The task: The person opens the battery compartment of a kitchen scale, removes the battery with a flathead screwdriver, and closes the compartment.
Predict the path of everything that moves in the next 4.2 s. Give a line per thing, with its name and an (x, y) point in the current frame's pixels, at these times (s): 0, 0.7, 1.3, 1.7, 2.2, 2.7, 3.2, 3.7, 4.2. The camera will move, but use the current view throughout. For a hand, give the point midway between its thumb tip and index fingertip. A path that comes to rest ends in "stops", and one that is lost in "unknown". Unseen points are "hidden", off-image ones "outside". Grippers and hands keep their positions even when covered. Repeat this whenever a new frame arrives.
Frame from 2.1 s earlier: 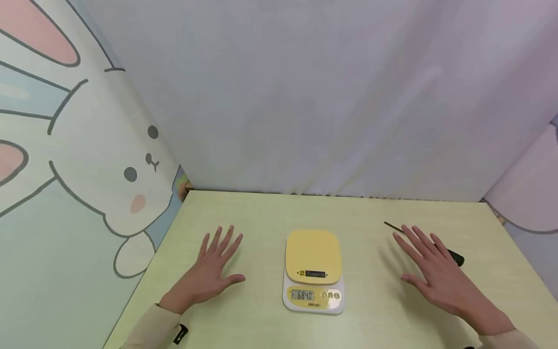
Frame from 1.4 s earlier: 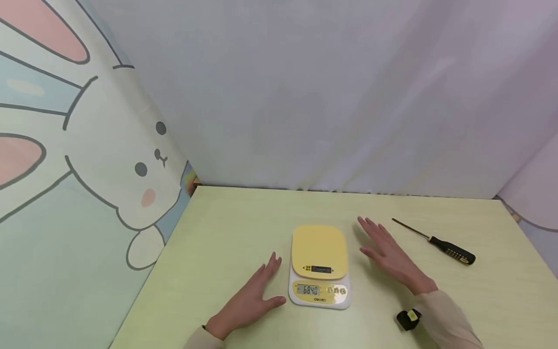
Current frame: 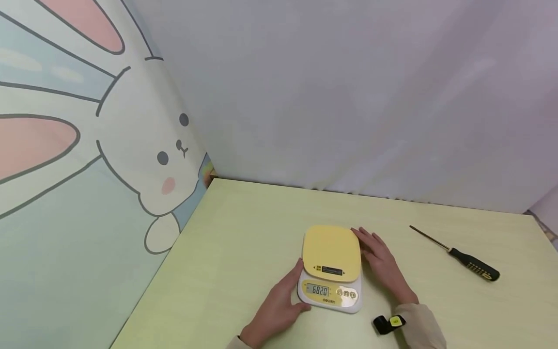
yellow and white kitchen scale: (331, 269) (331, 268) (337, 264) (340, 248) (339, 235) (337, 239) (334, 250) stops
left hand: (307, 287) (307, 286) (312, 282) (316, 248) (318, 210) (316, 199) (311, 214) (313, 215) (315, 215)
right hand: (361, 241) (361, 244) (359, 242) (363, 248) (360, 261) (367, 264) (364, 272) (365, 271) (359, 268)

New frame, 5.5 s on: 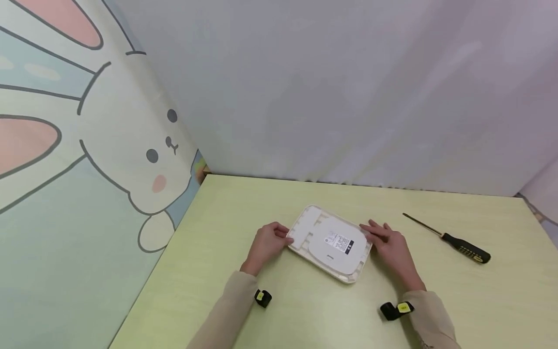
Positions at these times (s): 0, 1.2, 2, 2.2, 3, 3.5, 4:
left hand: (292, 240) (294, 258) stops
right hand: (368, 232) (360, 219) (337, 252) (336, 252) (338, 251) (337, 251) (345, 246)

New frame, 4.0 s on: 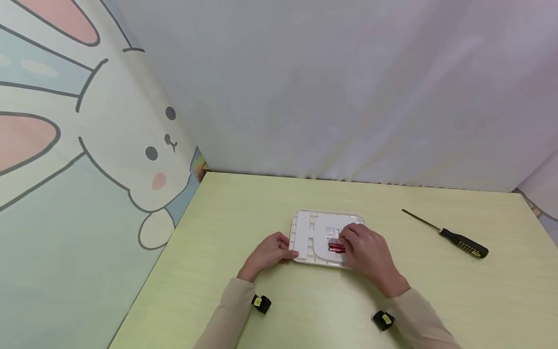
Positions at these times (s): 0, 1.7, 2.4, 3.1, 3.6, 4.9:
black and yellow screwdriver: (448, 235) hidden (453, 220) (380, 232) (375, 232) (383, 229)

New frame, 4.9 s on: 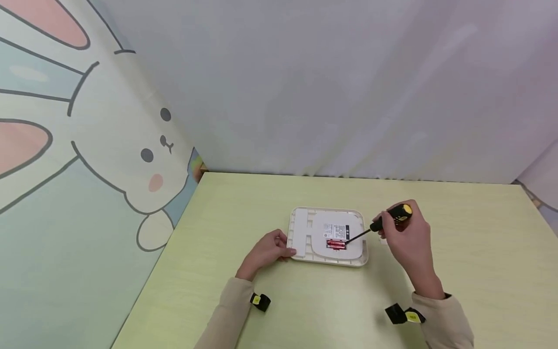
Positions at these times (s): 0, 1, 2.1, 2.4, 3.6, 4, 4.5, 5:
black and yellow screwdriver: (378, 225) (373, 230) (398, 243) (380, 235) stops
right hand: (389, 214) (387, 221) (422, 236) (398, 226) stops

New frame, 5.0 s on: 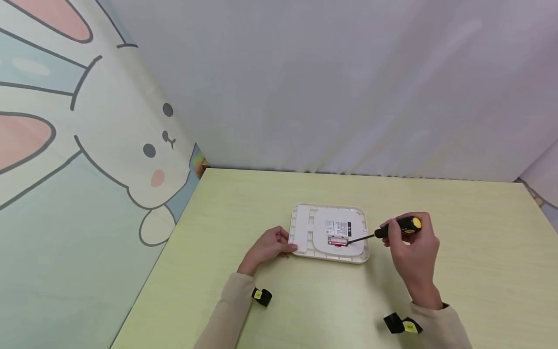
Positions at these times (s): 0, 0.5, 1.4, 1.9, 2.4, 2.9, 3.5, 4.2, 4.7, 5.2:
black and yellow screwdriver: (383, 233) (380, 233) (371, 235) (396, 245) (390, 242) (364, 233) (394, 243) (375, 234) (396, 248) (378, 235)
right hand: (399, 222) (395, 224) (384, 229) (420, 239) (413, 236) (372, 224) (417, 236) (393, 226) (424, 245) (394, 227)

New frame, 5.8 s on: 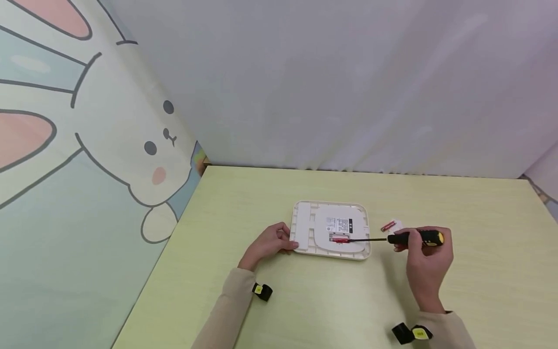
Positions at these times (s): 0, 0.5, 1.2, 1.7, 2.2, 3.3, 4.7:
black and yellow screwdriver: (396, 238) (385, 232) (396, 235) (391, 236) (392, 237) (440, 222) (435, 225)
small red battery: (340, 240) (340, 240) (340, 240) (326, 198) (317, 181) stops
right hand: (421, 232) (403, 225) (420, 227) (415, 228) (417, 230) (460, 229) (456, 233)

